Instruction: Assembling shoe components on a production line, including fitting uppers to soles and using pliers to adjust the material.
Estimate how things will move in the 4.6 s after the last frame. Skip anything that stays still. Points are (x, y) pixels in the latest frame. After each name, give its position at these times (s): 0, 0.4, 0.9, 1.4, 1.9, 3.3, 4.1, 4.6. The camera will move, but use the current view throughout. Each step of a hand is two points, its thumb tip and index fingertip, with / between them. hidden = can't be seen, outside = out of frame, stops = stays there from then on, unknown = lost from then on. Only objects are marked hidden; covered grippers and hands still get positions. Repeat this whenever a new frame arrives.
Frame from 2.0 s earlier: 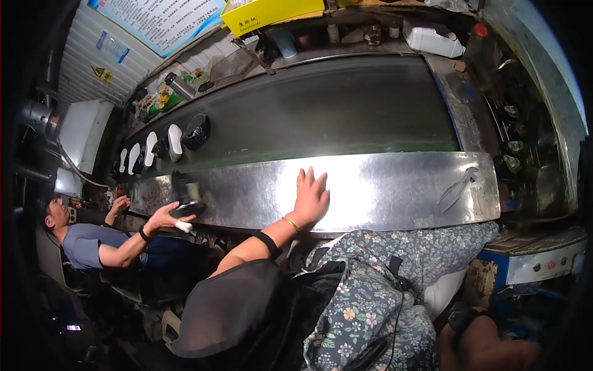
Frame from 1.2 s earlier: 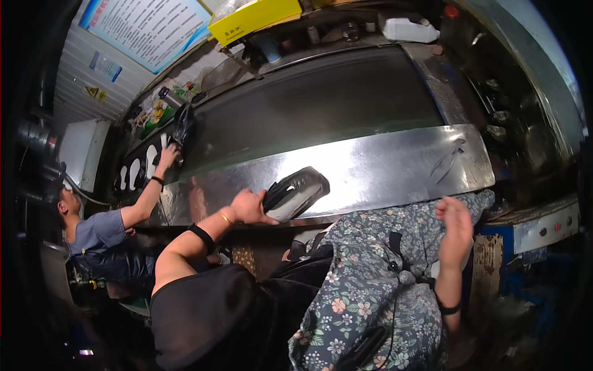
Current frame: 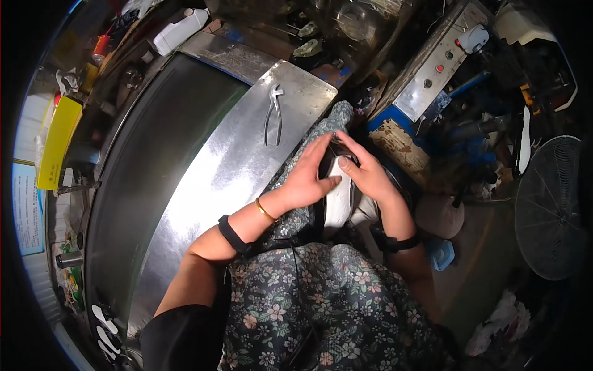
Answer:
black patent shoe on a last: (338, 190) (326, 191) (324, 197) (329, 191) (301, 181) (274, 159) (234, 155) (234, 155)
black patent shoe on a last: (524, 139) (524, 139) (524, 139) (524, 139) (524, 139) (524, 139) (532, 133) (316, 135)
left hand: (339, 177)/(329, 135) (325, 166)/(314, 134) (324, 165)/(319, 145) (324, 162)/(321, 140) (301, 144)/(286, 152) (267, 176)/(238, 147) (312, 169)/(316, 160) (280, 114)/(298, 123)
right hand: (339, 159)/(338, 134) (329, 169)/(333, 151) (340, 169)/(321, 183) (330, 175)/(338, 165) (308, 174)/(325, 159) (371, 104)/(367, 96) (521, 151)/(538, 139) (360, 169)/(356, 145)

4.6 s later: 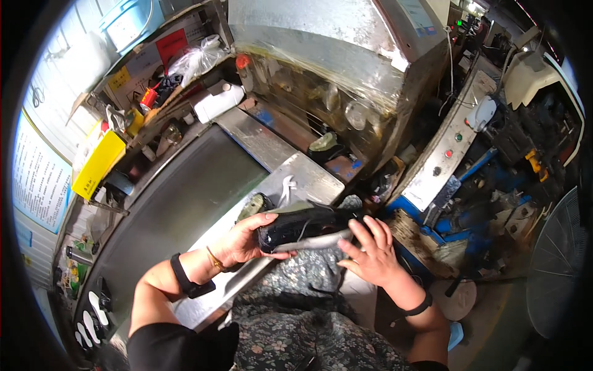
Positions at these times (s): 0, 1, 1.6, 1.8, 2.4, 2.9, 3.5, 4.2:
black patent shoe on a last: (250, 215) (246, 233) (437, 217) (535, 208) (526, 203) (528, 186) (535, 172) (537, 172)
black patent shoe on a last: (309, 229) (304, 129) stops
left hand: (273, 213)/(294, 217) (267, 231)/(254, 195) (312, 288)/(329, 261) (306, 282)/(312, 269) (308, 287)/(312, 274) (310, 291)/(313, 277) (308, 287)/(310, 275) (313, 287)/(315, 275)
right hand: (345, 260)/(338, 242) (343, 272)/(345, 264) (416, 262)/(443, 223) (514, 230)/(534, 207) (504, 215)/(521, 199) (511, 198)/(524, 184) (523, 184)/(535, 170) (523, 182)/(536, 169)

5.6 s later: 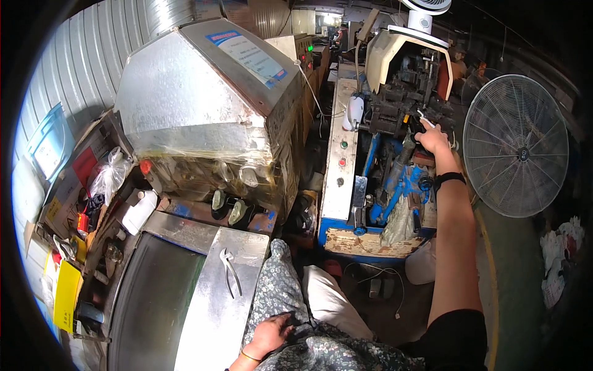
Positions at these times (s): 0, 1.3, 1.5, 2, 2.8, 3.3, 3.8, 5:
black patent shoe on a last: (423, 127) (284, 332) (279, 353) (274, 326) (233, 322) (195, 210) (200, 201) (200, 201)
black patent shoe on a last: hidden (202, 346) (202, 346) (202, 346) (202, 346) (202, 346) (202, 346) (270, 307)
left hand: (293, 328)/(289, 316) (276, 324)/(283, 310) (299, 370)/(274, 320) (269, 302)/(276, 292) (199, 306)/(207, 307) (201, 220)/(189, 202) (199, 313)/(194, 290) (238, 279)/(271, 279)
right hand: (420, 137)/(425, 120) (308, 331)/(286, 289) outside/(271, 320) (274, 313)/(268, 294) (279, 305)/(273, 291) (336, 299)/(335, 297) (321, 296)/(319, 294) (276, 280)/(272, 262)

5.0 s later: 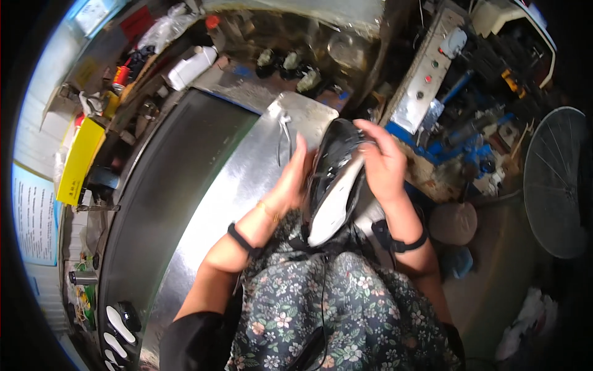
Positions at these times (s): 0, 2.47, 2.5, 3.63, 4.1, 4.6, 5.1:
black patent shoe on a last: (334, 181) (313, 193) (312, 193) (315, 196) (273, 188) (514, 107) (516, 103)
left hand: (303, 139)/(336, 154) (302, 189)/(292, 184) (300, 189)/(294, 184) (328, 143)/(330, 150) (251, 154)/(265, 154) (315, 218)/(319, 213) (321, 216)/(324, 211)
right hand: (354, 150)/(359, 126) (318, 196)/(333, 175) (319, 196)/(334, 175) (335, 139)/(335, 143) (289, 220)/(292, 185) (495, 131)/(506, 115) (499, 120)/(508, 106)

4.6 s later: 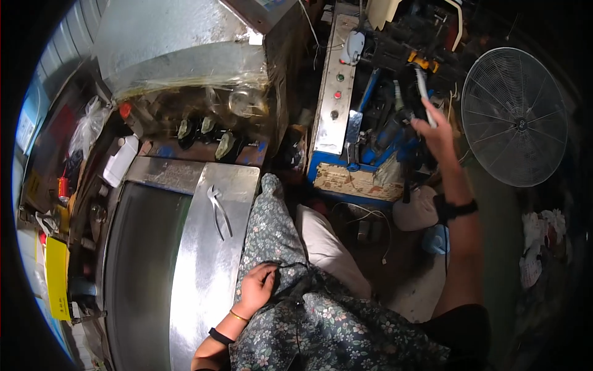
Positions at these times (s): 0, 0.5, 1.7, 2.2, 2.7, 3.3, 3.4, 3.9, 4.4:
black patent shoe on a last: (419, 100) (425, 86) hidden hidden hidden (425, 87) stops
black patent shoe on a last: hidden hidden outside outside (213, 310) (270, 280) (274, 274) (269, 252) (278, 255)
left hand: (272, 275)/(274, 269) (276, 270)/(277, 265) (189, 333)/(175, 330) (155, 326)/(152, 333) (221, 339)/(206, 328) (249, 215)/(266, 218) (260, 212)/(274, 216) (266, 223)/(257, 208) (273, 226)/(266, 211)
right hand: (413, 124)/(419, 102) (416, 106)/(422, 87) unknown

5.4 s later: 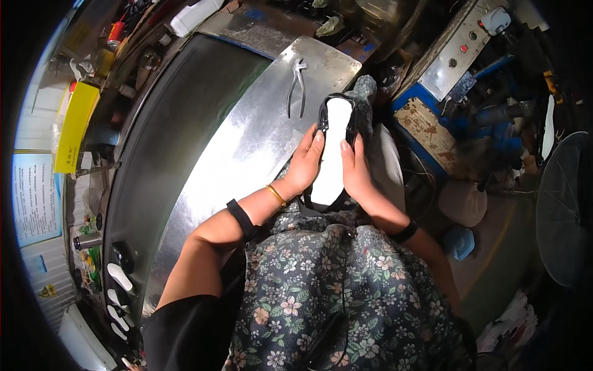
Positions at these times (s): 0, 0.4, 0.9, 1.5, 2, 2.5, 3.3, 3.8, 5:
black patent shoe on a last: (547, 128) (547, 128) (547, 128) (540, 110) (336, 114) (253, 43) outside stops
black patent shoe on a last: (334, 151) (336, 158) (337, 155) (248, 120) (253, 114) (253, 114) (253, 114) (308, 103) (550, 117)
left hand: (322, 135)/(315, 121) (344, 96)/(342, 108) (333, 169)/(319, 140) (279, 172)/(269, 148) (271, 59)/(308, 78) (232, 44)/(244, 39) (283, 57)/(274, 48) (290, 99)/(301, 95) (325, 162)/(328, 155)
right hand: (345, 142)/(353, 128) (351, 96)/(348, 102) (364, 77)/(331, 87) (535, 127)/(549, 116) (369, 158)/(370, 129) (360, 126)/(363, 96) (413, 169)/(414, 165) (319, 142)/(332, 100) (529, 124)/(545, 115)

